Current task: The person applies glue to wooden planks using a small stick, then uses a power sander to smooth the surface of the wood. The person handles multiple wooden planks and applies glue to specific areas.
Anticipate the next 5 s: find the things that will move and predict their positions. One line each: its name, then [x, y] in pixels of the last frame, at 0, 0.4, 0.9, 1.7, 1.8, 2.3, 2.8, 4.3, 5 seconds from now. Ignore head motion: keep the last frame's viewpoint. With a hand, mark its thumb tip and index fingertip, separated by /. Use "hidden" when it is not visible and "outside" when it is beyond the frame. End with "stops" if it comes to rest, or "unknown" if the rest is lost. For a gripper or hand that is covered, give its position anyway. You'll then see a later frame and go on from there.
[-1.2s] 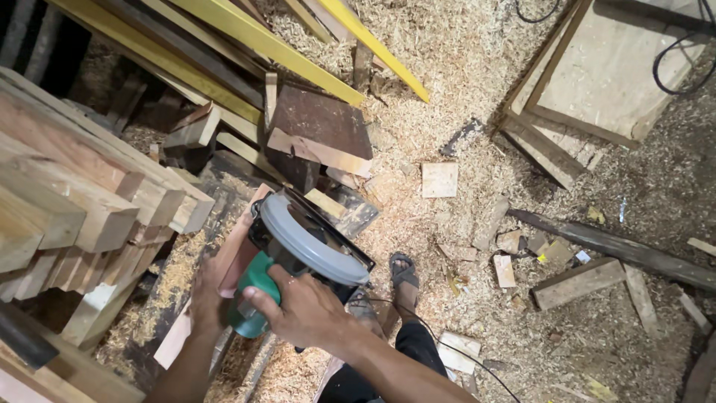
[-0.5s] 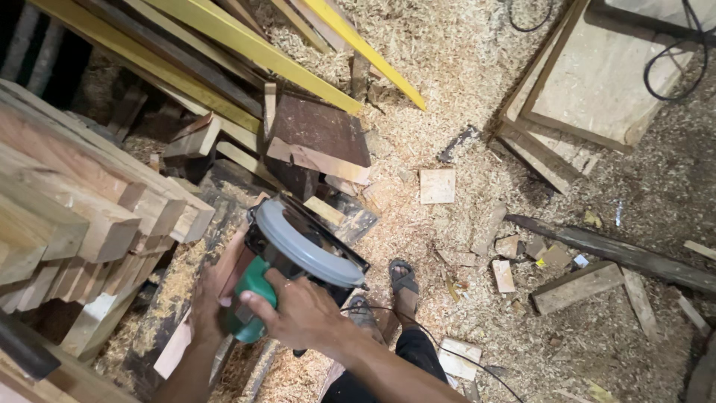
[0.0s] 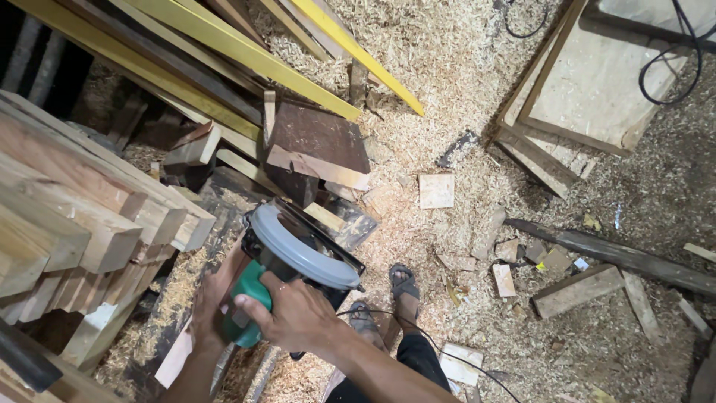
green circular saw with grey guard: [285, 269] [280, 266] [273, 261] [258, 251] [256, 249] [251, 242] [276, 264] [230, 396] [249, 325]
pinkish wooden plank: [214, 296] [212, 298] [208, 302] [208, 307] [209, 305] [205, 310] [240, 300] outside outside
left hand: [237, 294]/[207, 266] [242, 295]/[222, 266] [246, 279]/[241, 255] [257, 310]/[214, 270] [257, 308]/[219, 270] [241, 296]/[217, 273] [281, 287]/[233, 258] outside outside
right hand: [237, 299]/[258, 291] [233, 295]/[257, 289] [225, 285]/[250, 283] [216, 268]/[238, 271] [213, 265]/[234, 268] [204, 258]/[227, 256] [226, 285]/[260, 278] [187, 387]/[228, 392] [215, 323]/[240, 315]

